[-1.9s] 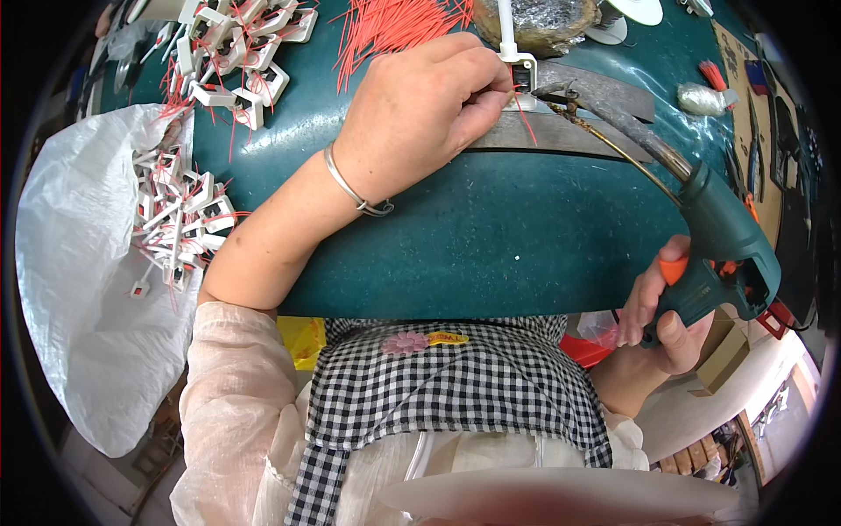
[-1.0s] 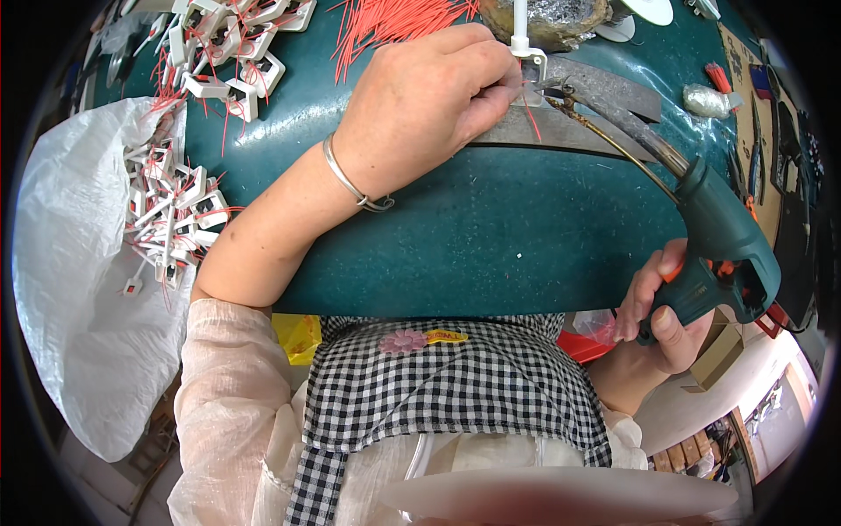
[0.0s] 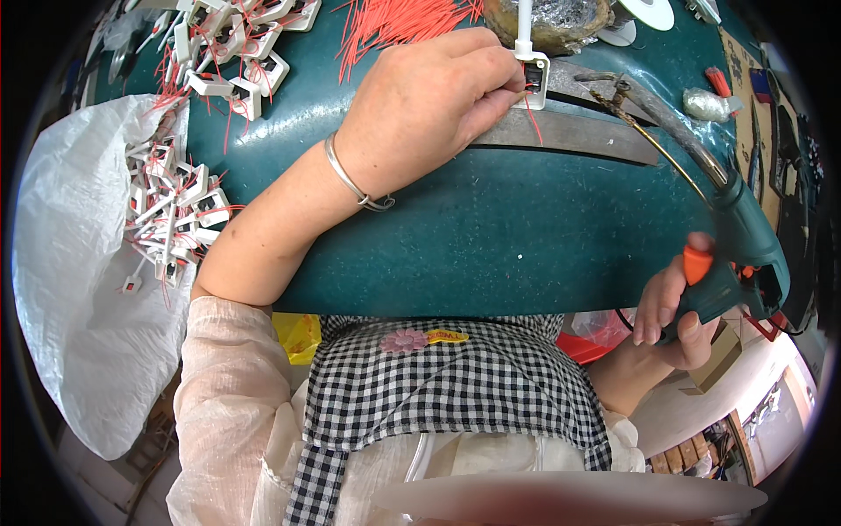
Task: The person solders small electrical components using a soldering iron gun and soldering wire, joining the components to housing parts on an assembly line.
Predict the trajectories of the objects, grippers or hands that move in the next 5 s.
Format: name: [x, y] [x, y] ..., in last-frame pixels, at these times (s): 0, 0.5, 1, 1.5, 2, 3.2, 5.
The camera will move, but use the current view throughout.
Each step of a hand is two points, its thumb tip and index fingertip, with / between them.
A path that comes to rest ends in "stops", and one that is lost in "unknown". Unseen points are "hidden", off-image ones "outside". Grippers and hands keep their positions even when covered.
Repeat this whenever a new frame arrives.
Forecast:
green soldering gun: [746, 234] [744, 228] [742, 218] [749, 217] [746, 213] [745, 238] [729, 247]
white plastic housing with stem: [530, 75] [509, 68] outside outside outside hidden hidden
white plastic housing with stem: hidden hidden hidden hidden hidden [546, 82] [563, 79]
short red wire: [527, 87] [470, 86] hidden hidden hidden hidden hidden
left hand: [515, 98]/[515, 82] outside [157, 3]/outside [134, 90]/[131, 78] [147, 143]/[155, 121] [539, 23]/[531, 6] [546, 89]/[545, 80]
right hand: [699, 318]/[690, 221] [711, 289]/[707, 209] [711, 278]/[707, 205] [717, 270]/[715, 200] [716, 265]/[712, 198] [715, 293]/[710, 213] [681, 324]/[677, 233]

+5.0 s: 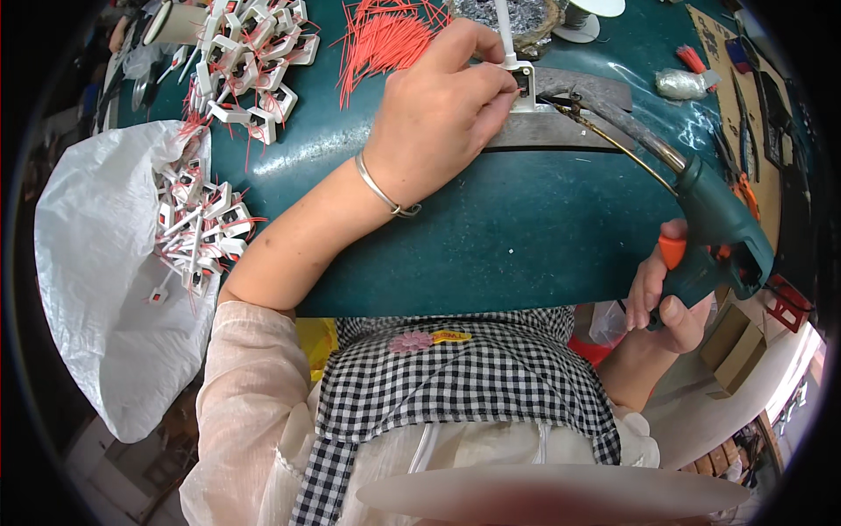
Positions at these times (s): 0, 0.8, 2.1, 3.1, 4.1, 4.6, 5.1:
green soldering gun: [717, 217] [715, 202] [718, 187] [742, 206] [736, 217] stops
short red wire: hidden hidden hidden hidden hidden [384, 50] [505, 93]
left hand: [511, 93]/[508, 86] [510, 97]/[509, 87] [519, 86]/[525, 83] [511, 102]/[504, 84] [397, 49]/[381, 47] [379, 51]/[367, 45] [488, 103]/[493, 92]
right hand: [675, 302]/[665, 214] [671, 287]/[663, 215] [678, 286]/[675, 237] [707, 300]/[693, 207] [694, 312]/[684, 217] [691, 307]/[685, 213] [688, 306]/[680, 212]

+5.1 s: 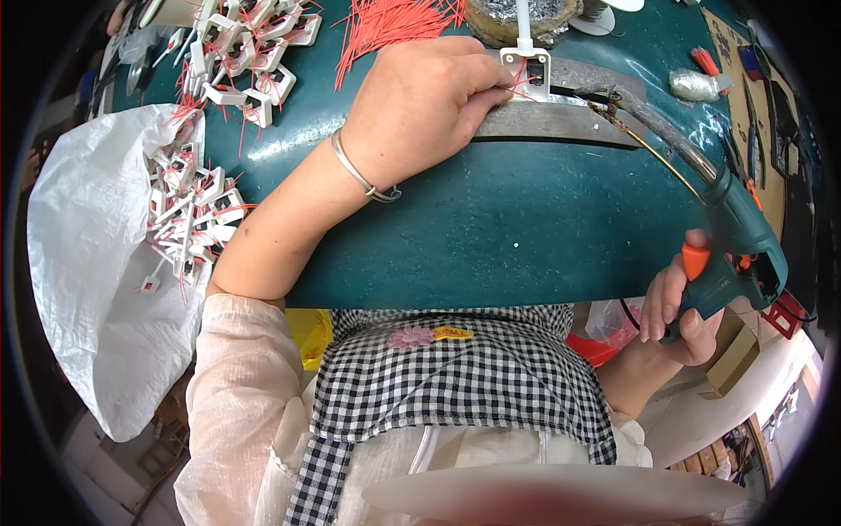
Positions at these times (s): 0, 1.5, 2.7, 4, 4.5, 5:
green soldering gun: [741, 224] [731, 213] [726, 200] [758, 224] [753, 221] [757, 211]
white plastic housing with stem: [526, 70] [526, 70] [526, 70] [527, 64] outside hidden
short red wire: [520, 82] [533, 84] hidden [499, 77] hidden hidden
left hand: [501, 90]/[509, 80] [528, 80]/[531, 79] unknown
right hand: [696, 311]/[691, 215] [698, 305]/[680, 226] [689, 295]/[677, 236] [732, 278]/[724, 200] [730, 270]/[721, 199] [731, 264]/[724, 194]

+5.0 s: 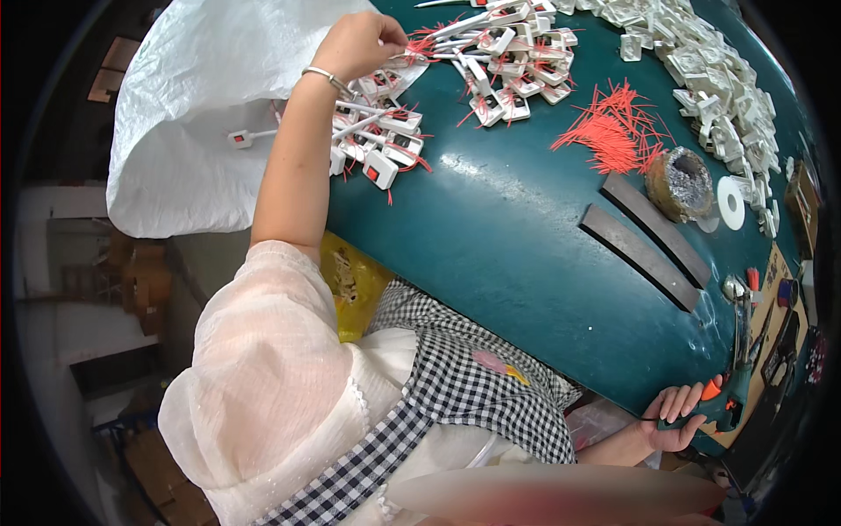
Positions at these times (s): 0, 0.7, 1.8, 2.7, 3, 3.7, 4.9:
green soldering gun: [738, 385] [737, 382] [732, 390] [734, 389] [735, 389] [736, 381] [727, 359]
white plastic housing with stem: hidden [377, 81] [654, 221] [661, 229] [661, 218] [661, 216] [662, 227]
left hand: [397, 49]/[401, 43] [381, 56]/[360, 53] [672, 209]/[678, 186] [637, 237]/[647, 234] [639, 226]/[659, 227] [652, 226]/[656, 222] [643, 224]/[653, 221]
right hand: [706, 414]/[721, 369] [706, 413]/[721, 367] [702, 422]/[716, 371] [702, 421]/[715, 371] [697, 421]/[715, 366] [695, 423]/[712, 365] [685, 400]/[689, 359]

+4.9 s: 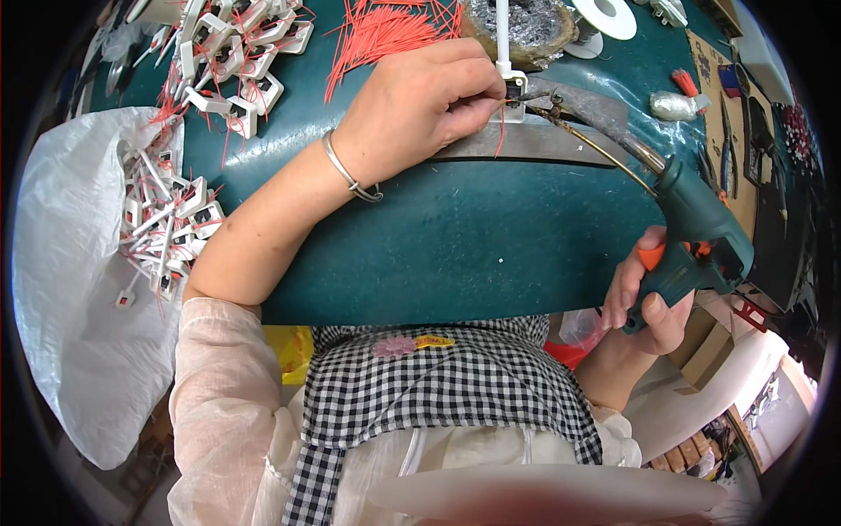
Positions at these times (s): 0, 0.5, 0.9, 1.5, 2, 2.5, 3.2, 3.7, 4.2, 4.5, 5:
green soldering gun: [699, 214] [696, 204] [703, 199] [740, 193] [726, 203] [726, 215] [714, 225] [697, 218] [694, 214] [691, 210] [691, 205]
short red wire: hidden hidden hidden hidden hidden hidden [422, 65] [510, 104] stops
right hand: [660, 298]/[645, 228] [658, 292]/[646, 229] [666, 289]/[662, 226] [704, 294]/[688, 202] [691, 295]/[674, 199] [693, 301]/[680, 216] [680, 311]/[667, 217] [661, 303]/[646, 227] [657, 298]/[644, 229] [654, 294]/[643, 234] [656, 291]/[647, 238]

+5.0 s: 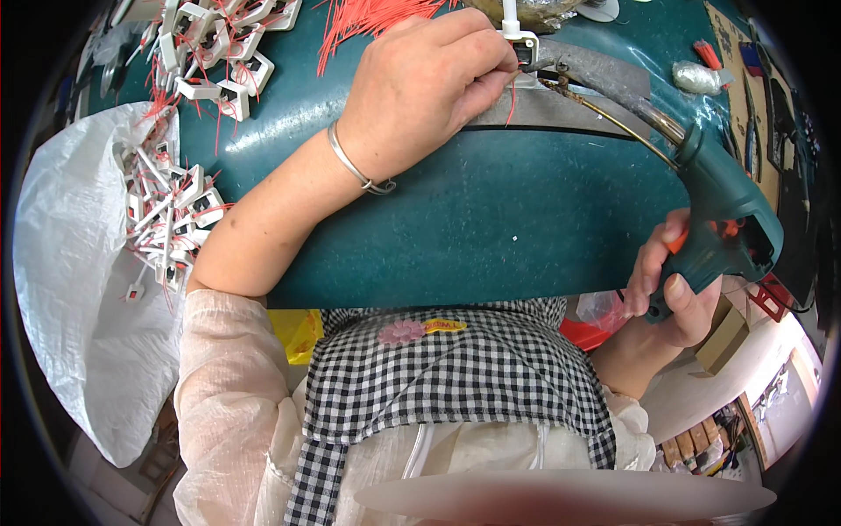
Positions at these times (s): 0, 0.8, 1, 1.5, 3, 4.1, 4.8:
green soldering gun: [720, 187] [754, 195] [757, 196] [755, 200] [750, 193] [747, 206] [751, 199]
short red wire: [519, 68] [521, 68] [526, 68] [492, 71] hidden hidden hidden
left hand: [502, 73]/[505, 63] [511, 68]/[517, 61] [509, 78]/[509, 68] [454, 80]/[470, 61] [172, 154]/[165, 152] outside [483, 132]/[506, 127]
right hand: [681, 280]/[673, 220] [712, 292]/[697, 189] [715, 288]/[704, 187] [726, 273]/[712, 187] [725, 249]/[715, 178] [721, 262]/[710, 184] [725, 264]/[714, 184]

